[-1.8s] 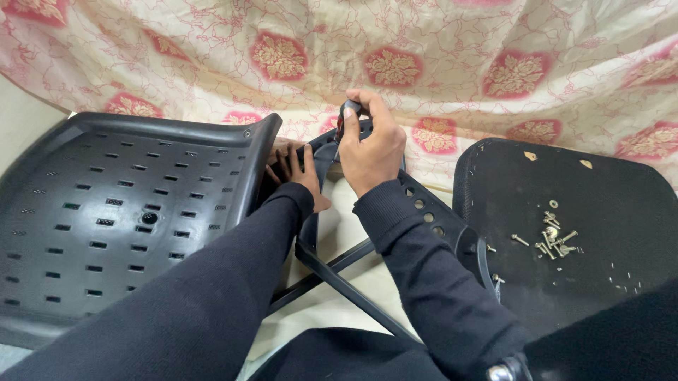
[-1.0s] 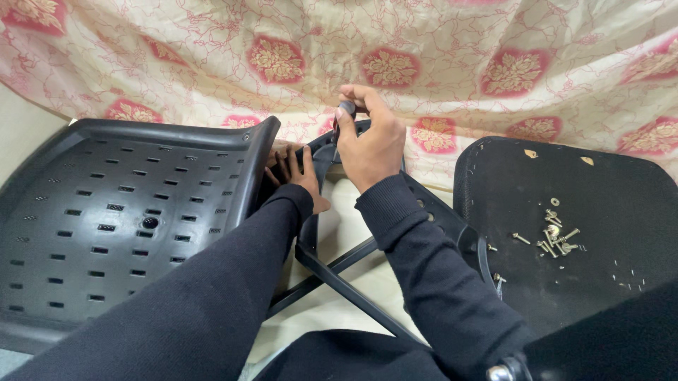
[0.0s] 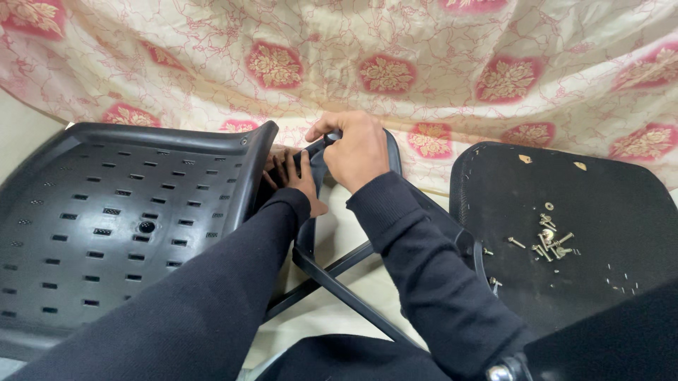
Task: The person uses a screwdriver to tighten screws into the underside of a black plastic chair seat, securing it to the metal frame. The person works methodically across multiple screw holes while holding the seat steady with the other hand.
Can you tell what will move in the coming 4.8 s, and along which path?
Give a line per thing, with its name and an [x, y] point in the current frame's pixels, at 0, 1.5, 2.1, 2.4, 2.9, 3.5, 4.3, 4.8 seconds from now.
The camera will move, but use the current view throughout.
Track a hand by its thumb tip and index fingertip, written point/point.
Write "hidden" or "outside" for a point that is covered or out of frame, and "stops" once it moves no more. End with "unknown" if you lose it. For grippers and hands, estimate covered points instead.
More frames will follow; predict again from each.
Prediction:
screwdriver with black and red handle: [332, 139] [343, 134] [338, 136] [339, 129] [344, 132] [347, 134] [336, 133] [338, 133]
right hand: [334, 146]/[314, 134] [342, 106]/[352, 80] [338, 113]/[350, 115] [346, 117]/[353, 106] [347, 113]/[356, 107] [351, 111]/[361, 106] [337, 113]/[348, 110] [341, 116]/[350, 111]

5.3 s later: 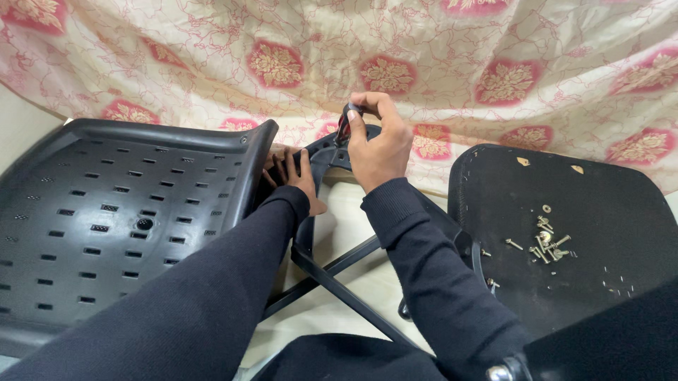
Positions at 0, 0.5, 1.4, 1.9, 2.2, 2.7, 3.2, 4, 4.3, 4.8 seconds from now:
screwdriver with black and red handle: [344, 126] [334, 136] [336, 131] [340, 128] [339, 124] [337, 128] [345, 126] [334, 130] stops
right hand: [353, 115]/[358, 103] [335, 117]/[345, 113] [335, 113]/[347, 109] [350, 113]/[350, 102] [334, 116]/[348, 110] [342, 115]/[345, 107] [352, 115]/[358, 100] [328, 124]/[342, 118] [332, 122]/[337, 110] [334, 122]/[339, 108]

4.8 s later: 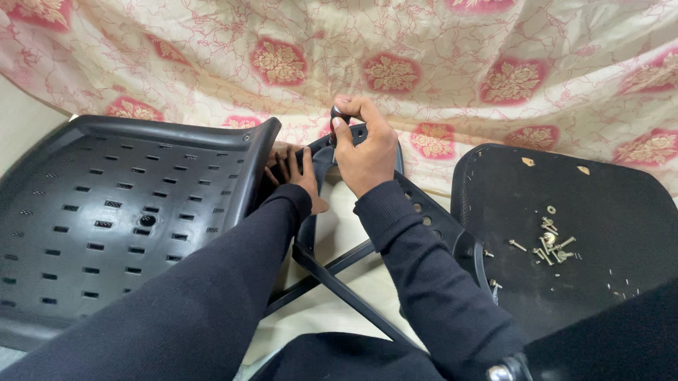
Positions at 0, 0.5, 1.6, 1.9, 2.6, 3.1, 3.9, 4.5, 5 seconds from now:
screwdriver with black and red handle: [336, 126] [336, 126] [342, 130] [337, 123] [335, 125] [346, 122] [343, 112] stops
left hand: [323, 210]/[303, 148] [324, 210]/[303, 148] [320, 196]/[302, 146] stops
right hand: [338, 121]/[343, 106] [337, 121]/[344, 108] [337, 112]/[355, 113] [341, 109]/[345, 99] [322, 120]/[337, 118] [330, 110]/[344, 106] [329, 102]/[345, 98] [324, 105]/[343, 103] [346, 98]/[349, 87]

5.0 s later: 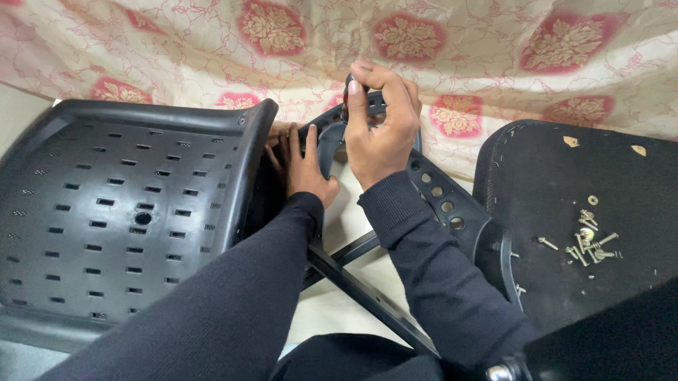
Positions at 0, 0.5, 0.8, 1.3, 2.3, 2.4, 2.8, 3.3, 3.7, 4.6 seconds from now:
left hand: [332, 181]/[310, 126] [332, 178]/[309, 125] [331, 178]/[309, 125] [329, 179]/[309, 125] [330, 179]/[309, 125] [331, 178]/[309, 125] [329, 177]/[307, 125] [330, 178]/[307, 125] [330, 179]/[307, 125] [341, 139]/[306, 91]
right hand: [352, 84]/[355, 72] [340, 95]/[352, 85] [335, 87]/[359, 85] [364, 75]/[370, 69] [340, 83]/[353, 75] [346, 84]/[355, 69] [352, 84]/[361, 75] [352, 88]/[358, 81] [355, 86]/[361, 78] [360, 91]/[363, 71]

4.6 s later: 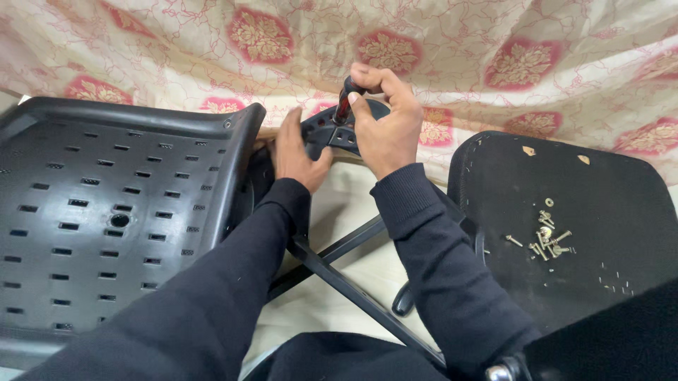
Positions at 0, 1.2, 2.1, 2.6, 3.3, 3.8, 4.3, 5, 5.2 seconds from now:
screwdriver with black and red handle: [344, 105] [338, 99] [345, 97] [342, 89] [347, 113] [369, 127] [365, 130] [383, 122] [379, 131]
left hand: [330, 144]/[298, 97] [352, 105]/[338, 94] [336, 51]/[338, 34] [344, 91]/[339, 71] [335, 163]/[329, 140] [331, 163]/[325, 145] [328, 163]/[326, 145] [326, 160]/[322, 144] [322, 163]/[312, 141]
right hand: [354, 97]/[357, 79] [322, 94]/[322, 74] [369, 68]/[331, 63] [380, 9]/[370, 13] [347, 84]/[335, 73] [369, 120]/[379, 109] [363, 130]/[369, 109] [387, 106]/[402, 97] [382, 120]/[396, 113]

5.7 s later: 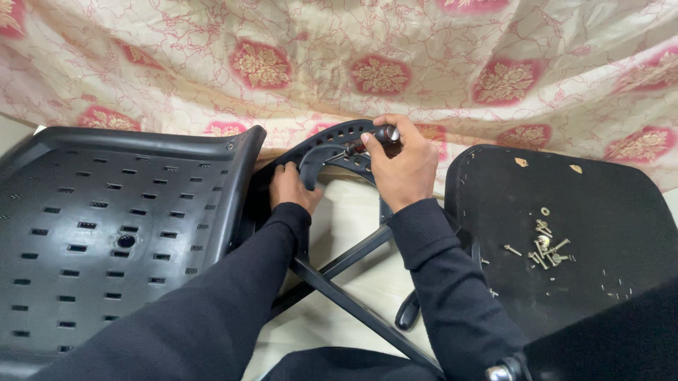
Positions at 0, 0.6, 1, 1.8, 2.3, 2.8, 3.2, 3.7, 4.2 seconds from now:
screwdriver with black and red handle: [362, 146] [343, 143] [346, 130] [337, 131] [347, 128] [348, 127] [341, 126] [339, 125] [341, 138]
left hand: [318, 191]/[298, 175] [317, 195]/[296, 172] [316, 204]/[293, 193] [320, 210]/[315, 220] stops
right hand: [365, 136]/[378, 125] [346, 144]/[339, 130] [332, 125]/[357, 107] [337, 126]/[345, 97] [360, 120]/[363, 103] [361, 117]/[362, 102] [351, 117]/[359, 98] [346, 116]/[351, 101] [346, 124]/[351, 116]

